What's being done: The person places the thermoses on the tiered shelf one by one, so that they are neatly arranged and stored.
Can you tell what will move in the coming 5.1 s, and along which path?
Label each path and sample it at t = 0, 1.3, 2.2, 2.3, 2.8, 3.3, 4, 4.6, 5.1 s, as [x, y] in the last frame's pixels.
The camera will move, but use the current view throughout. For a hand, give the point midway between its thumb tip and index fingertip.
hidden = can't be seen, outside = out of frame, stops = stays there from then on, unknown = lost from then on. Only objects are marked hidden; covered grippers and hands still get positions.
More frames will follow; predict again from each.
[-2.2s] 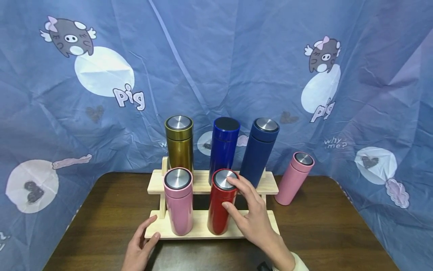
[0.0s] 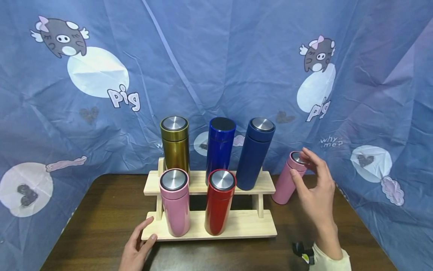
pink thermos with silver lid: [288, 179] [288, 179] [288, 178] [289, 178] [291, 180] [296, 180] [300, 182] [289, 189] [275, 196]
right hand: [291, 159] [292, 159] [290, 161] [290, 161] [293, 163] [297, 163] [305, 164] [292, 171] [278, 178]

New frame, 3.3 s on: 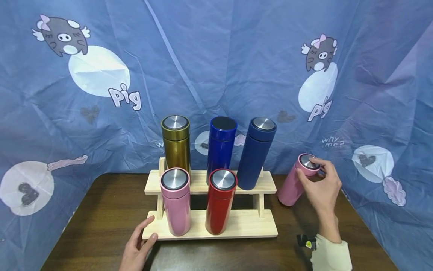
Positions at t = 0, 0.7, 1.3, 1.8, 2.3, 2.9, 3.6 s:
pink thermos with silver lid: [297, 180] [302, 182] [290, 189] [276, 196] [264, 199] [257, 201] [256, 201]
right hand: [299, 162] [306, 163] [293, 171] [279, 178] [266, 183] [258, 187] [256, 185]

